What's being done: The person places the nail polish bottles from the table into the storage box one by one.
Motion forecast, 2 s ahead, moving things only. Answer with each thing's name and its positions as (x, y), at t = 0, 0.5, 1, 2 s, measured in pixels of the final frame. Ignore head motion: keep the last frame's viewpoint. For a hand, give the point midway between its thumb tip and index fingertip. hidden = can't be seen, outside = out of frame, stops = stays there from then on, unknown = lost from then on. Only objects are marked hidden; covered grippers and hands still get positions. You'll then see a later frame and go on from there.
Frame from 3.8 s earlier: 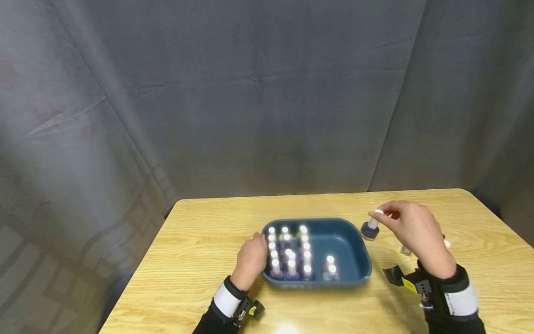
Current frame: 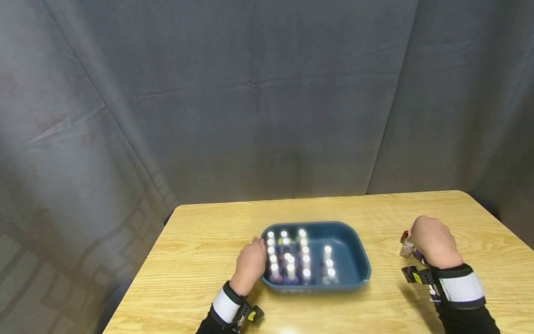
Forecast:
beige glitter nail polish bottle: hidden (406, 249) (404, 249) (369, 227)

